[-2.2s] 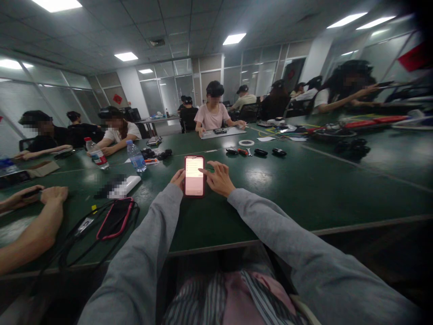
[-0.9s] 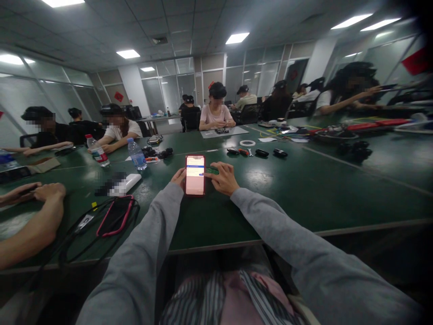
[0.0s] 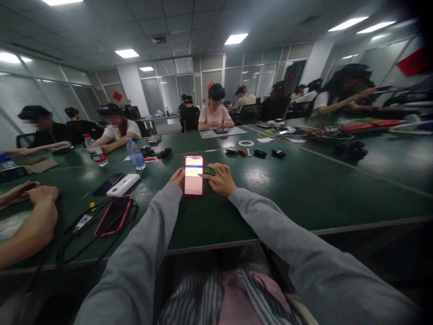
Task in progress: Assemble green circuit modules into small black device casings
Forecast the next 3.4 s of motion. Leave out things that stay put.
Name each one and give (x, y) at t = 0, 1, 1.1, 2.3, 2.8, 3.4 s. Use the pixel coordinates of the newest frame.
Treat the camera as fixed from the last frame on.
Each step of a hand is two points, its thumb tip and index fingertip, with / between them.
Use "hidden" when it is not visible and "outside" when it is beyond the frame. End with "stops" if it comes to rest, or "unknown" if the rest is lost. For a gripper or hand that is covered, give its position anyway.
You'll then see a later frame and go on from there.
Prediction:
right hand: (210, 179)/(201, 174) (215, 175)/(206, 167) (216, 173)/(207, 166) (218, 170)/(215, 164) (213, 173)/(212, 167) (210, 176)/(210, 168)

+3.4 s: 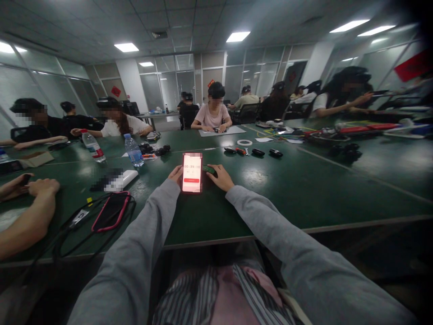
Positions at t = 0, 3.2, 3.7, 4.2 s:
smartphone in red case: (192, 172) hidden hidden (145, 178)

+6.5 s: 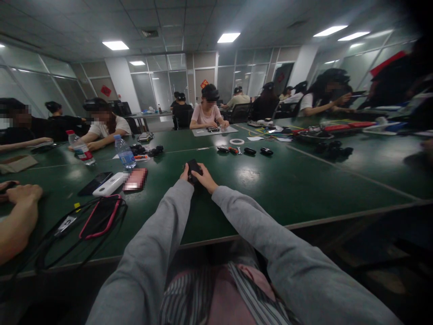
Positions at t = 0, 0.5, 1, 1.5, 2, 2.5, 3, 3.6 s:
small black device casing: (194, 169) (195, 169) (198, 169) (202, 167) (202, 168) (202, 173) (204, 166) (201, 168)
right hand: (192, 172)/(194, 165) (192, 173)/(196, 164) (193, 174)/(199, 165) (200, 165)/(204, 164) (199, 167)/(204, 165) (201, 168)/(203, 166) (199, 171)/(206, 164) (196, 173)/(207, 165)

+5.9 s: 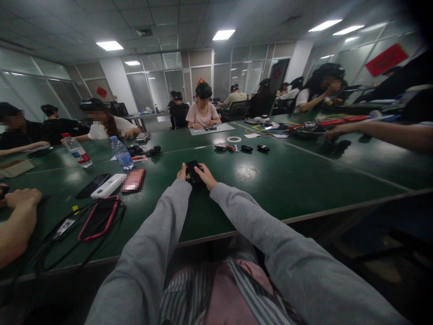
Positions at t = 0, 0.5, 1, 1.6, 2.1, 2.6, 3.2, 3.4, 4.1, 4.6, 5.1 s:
green circuit board: (189, 174) (189, 174) (188, 173) (194, 168) (196, 168) (196, 168) (194, 174) hidden hidden hidden hidden
small black device casing: (193, 172) (192, 171) (194, 173) (201, 171) (202, 172) (202, 172) (198, 174) (196, 173) stops
left hand: (185, 160)/(191, 165) (185, 162)/(189, 167) (185, 161)/(197, 163) (195, 172)/(191, 163) (197, 173)/(192, 163) (197, 173)/(191, 163) (195, 166)/(194, 162) (193, 165)/(193, 164) (186, 164)/(192, 165) stops
right hand: (195, 167)/(195, 165) (188, 176)/(194, 164) (194, 168)/(197, 164) (200, 164)/(203, 163) (201, 163)/(203, 164) (201, 163)/(203, 164) (196, 166)/(201, 164) (194, 167)/(199, 165) stops

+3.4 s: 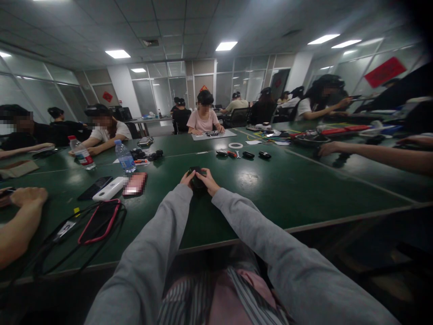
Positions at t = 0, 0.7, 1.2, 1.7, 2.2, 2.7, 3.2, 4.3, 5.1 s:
small black device casing: (198, 179) (195, 177) (195, 177) (195, 177) (195, 178) (191, 176) (192, 174) (206, 171) (201, 174)
left hand: (195, 170)/(195, 169) (189, 169)/(194, 171) (187, 169)/(193, 170) (187, 169)/(193, 171) (187, 169)/(193, 170) (183, 169)/(194, 169) (182, 168)/(191, 169) (172, 167)/(183, 167) unknown
right hand: (197, 173)/(201, 170) (196, 174)/(200, 171) (195, 174)/(199, 170) (195, 174)/(198, 171) (195, 174)/(198, 170) (213, 157)/(215, 152) (188, 179)/(196, 168) (206, 171)/(208, 166) (199, 173)/(197, 159)

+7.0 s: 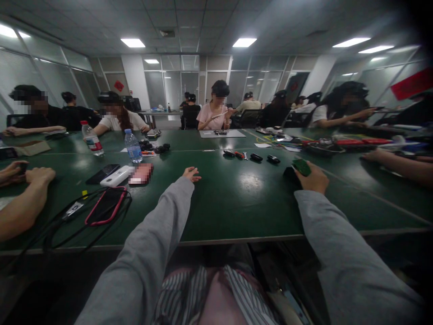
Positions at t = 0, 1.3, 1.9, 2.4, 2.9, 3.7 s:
green circuit board: (302, 167) hidden (196, 167) (197, 175) (199, 170) hidden
small black device casing: (292, 176) hidden (201, 174) (206, 178) (207, 167) (198, 169)
left hand: (197, 169)/(194, 168) (196, 167)/(197, 169) (201, 165)/(195, 164) (195, 161)/(194, 162) (193, 160)/(199, 163) (192, 165)/(200, 166)

